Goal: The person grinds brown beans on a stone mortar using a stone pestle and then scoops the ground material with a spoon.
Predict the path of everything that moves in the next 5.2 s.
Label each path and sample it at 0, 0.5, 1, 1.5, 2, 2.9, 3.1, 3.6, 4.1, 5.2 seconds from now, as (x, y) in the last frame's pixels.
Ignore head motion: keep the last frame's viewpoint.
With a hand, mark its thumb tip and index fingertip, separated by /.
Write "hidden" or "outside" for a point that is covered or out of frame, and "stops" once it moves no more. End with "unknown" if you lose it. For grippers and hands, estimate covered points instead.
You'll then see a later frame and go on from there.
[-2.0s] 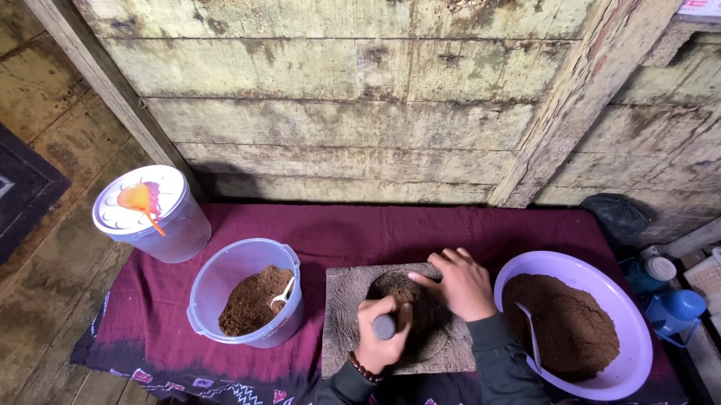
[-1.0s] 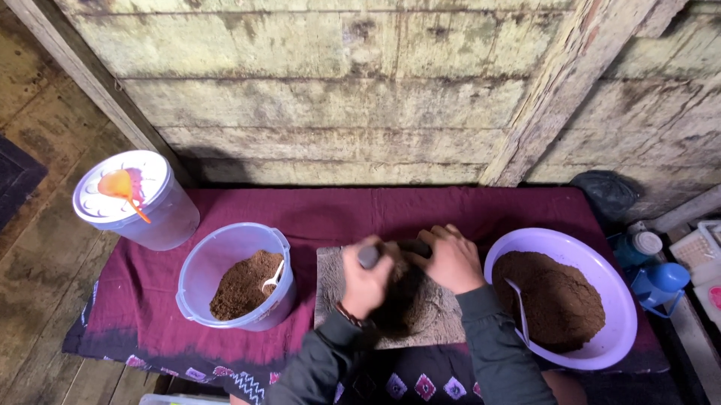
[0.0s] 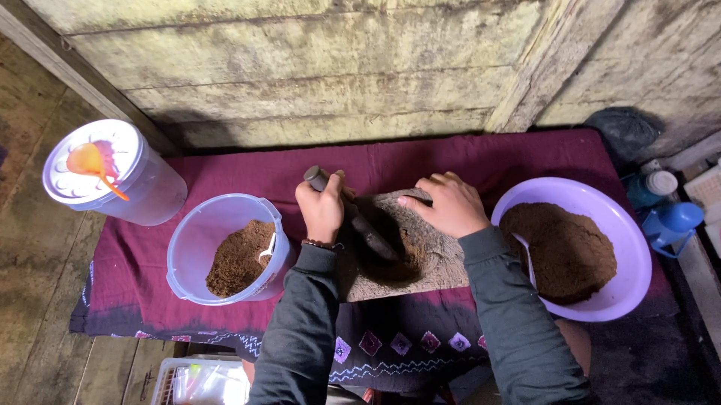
dark stone pestle: (351, 215) (355, 218) (373, 209) (379, 208) (328, 189) stops
metal spoon: (528, 259) (528, 259) (528, 259) (528, 259) (528, 259) (528, 259) (528, 259) (539, 259) (588, 241) (423, 227)
left hand: (345, 172)/(349, 190) (340, 171)/(341, 192) (399, 200)/(387, 186) (403, 190)/(396, 207) (296, 148)/(311, 175) (299, 153)/(312, 173) (309, 155)/(320, 176) (294, 156)/(310, 175) stops
right hand: (401, 198)/(418, 191) (401, 195)/(419, 191) (397, 196)/(416, 191) (402, 199)/(415, 191) (409, 180)/(419, 191) (434, 183)/(434, 172) (513, 199)/(517, 187) (541, 275)/(549, 285) (608, 264)/(613, 266) (435, 247)/(437, 244)

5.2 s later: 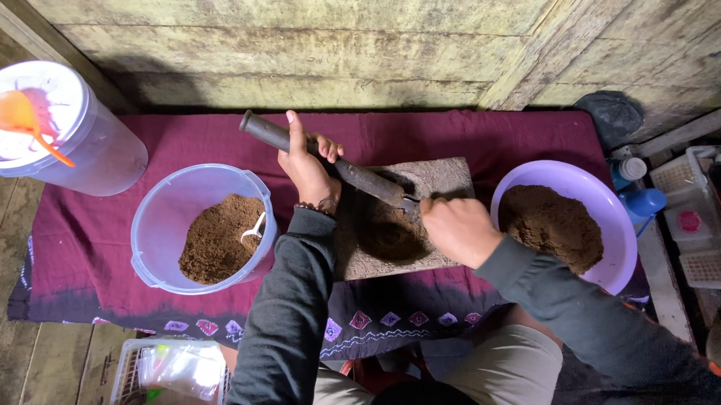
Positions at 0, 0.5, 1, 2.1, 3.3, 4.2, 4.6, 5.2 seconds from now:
metal spoon: (421, 204) (410, 228) (410, 236) (412, 230) (432, 204) (425, 198) (414, 210) (417, 196)
right hand: (434, 225)/(436, 222) (430, 233)/(424, 229) (424, 237)/(432, 252) (434, 247)/(431, 242) (447, 223)/(451, 215) (440, 206)/(441, 204) (432, 216)/(434, 215) (435, 195)/(420, 187)

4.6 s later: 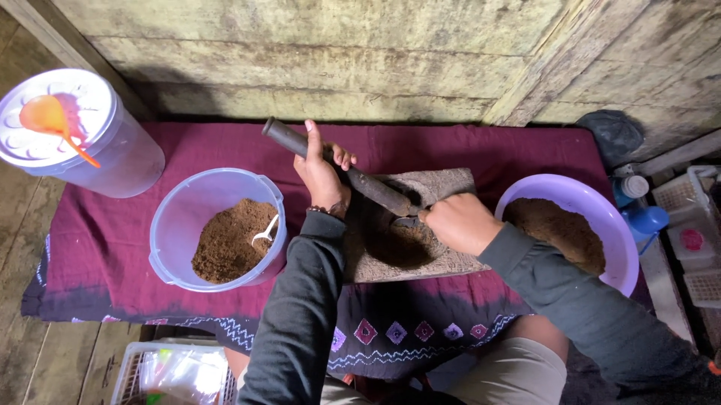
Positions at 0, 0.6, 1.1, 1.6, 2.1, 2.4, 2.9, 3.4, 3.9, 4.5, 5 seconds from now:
metal spoon: (419, 218) (423, 204) (424, 203) (426, 208) (434, 211) (435, 213) (418, 218) (418, 215) (408, 220) (432, 224) (423, 217)
right hand: (437, 225)/(439, 225) (440, 205)/(425, 197) (444, 211)/(432, 203) (449, 216)/(440, 208) (454, 223)/(460, 225) (453, 229)/(459, 228) (435, 229)/(437, 231) (421, 209)/(411, 207) (415, 224)/(410, 225) (428, 230)/(429, 226) (424, 226)/(418, 227)

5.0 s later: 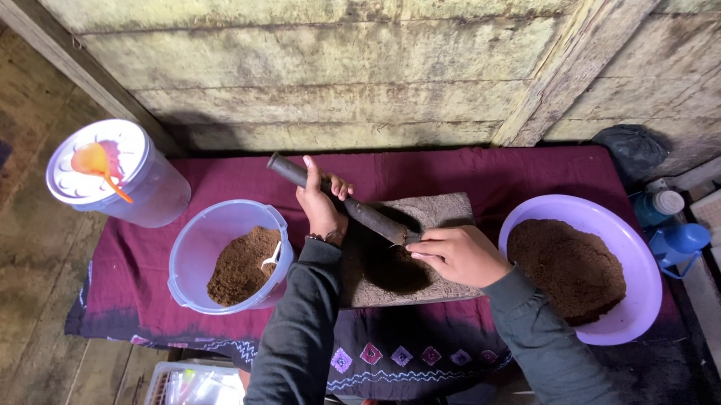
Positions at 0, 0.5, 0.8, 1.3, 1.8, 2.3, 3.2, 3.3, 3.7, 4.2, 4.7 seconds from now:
metal spoon: (418, 242) (415, 253) (402, 258) (407, 264) (401, 257) (405, 241) (410, 249) (413, 246) (429, 233) (427, 241) (423, 247)
right hand: (418, 251)/(413, 252) (417, 257)/(410, 263) (413, 260)/(402, 265) (406, 267)/(401, 273) (403, 260)/(397, 260) (414, 244)/(406, 243) (409, 238)/(413, 247) (414, 235)/(416, 243) (430, 224)/(428, 224) (427, 230)/(429, 236) (421, 237)/(412, 236)

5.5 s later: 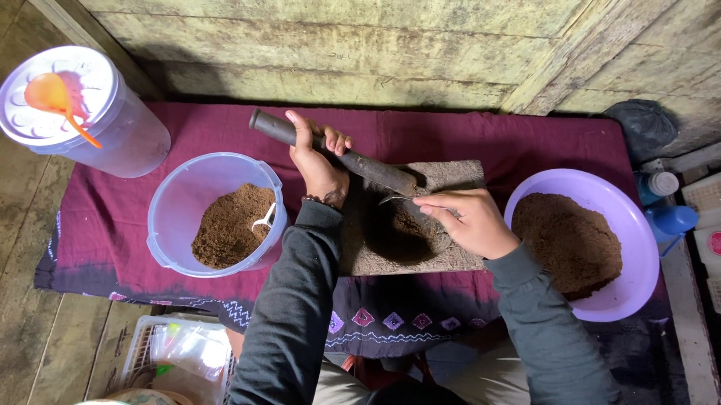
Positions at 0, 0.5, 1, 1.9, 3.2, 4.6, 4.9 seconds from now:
metal spoon: (415, 199) (418, 197) (415, 219) (503, 219) (503, 216) (565, 238) (565, 238)
left hand: (286, 112)/(316, 134) (286, 111)/(316, 134) (287, 111)/(317, 131) (292, 108)/(319, 132) (298, 110)/(324, 132) (310, 107)/(333, 136) (289, 112)/(332, 137)
right hand: (426, 207)/(414, 201) (428, 201)/(417, 196) (421, 214)/(418, 219) (537, 203)/(523, 216) (538, 201)/(523, 212) (477, 173)/(483, 149) (402, 165)/(425, 161)

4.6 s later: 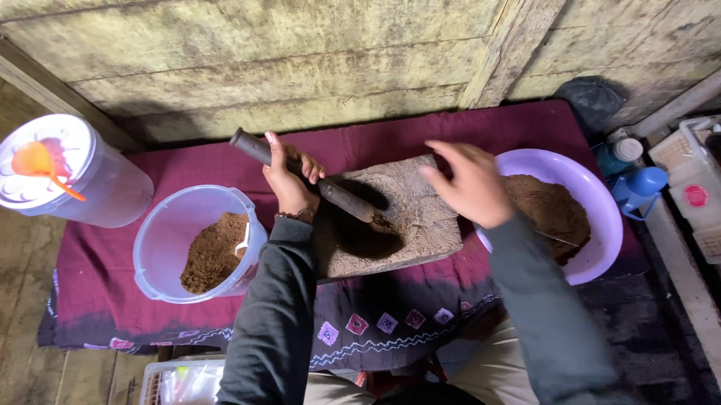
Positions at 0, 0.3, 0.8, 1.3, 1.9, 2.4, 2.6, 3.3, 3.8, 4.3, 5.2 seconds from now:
dark stone pestle: (305, 177) (302, 177) (305, 181) (315, 198) (309, 217) (307, 220) (305, 226) (344, 226) (354, 216) (357, 215) (336, 236)
left hand: (266, 134)/(293, 156) (247, 140)/(292, 157) (268, 148)/(308, 169) (299, 160)/(325, 184) (293, 177)/(307, 207) (300, 185)/(306, 214) (301, 197)/(305, 227) (359, 198)/(360, 226) (375, 201)/(366, 223) (381, 197)/(370, 217) (352, 200)/(350, 242)
right hand: (427, 166)/(427, 143) (361, 171)/(386, 165) (358, 176)/(384, 158) (360, 181)/(387, 158) (372, 153)/(395, 157) (372, 180)/(391, 162) (375, 176)/(392, 162) (375, 182)/(394, 168) (369, 180)/(391, 165) stops

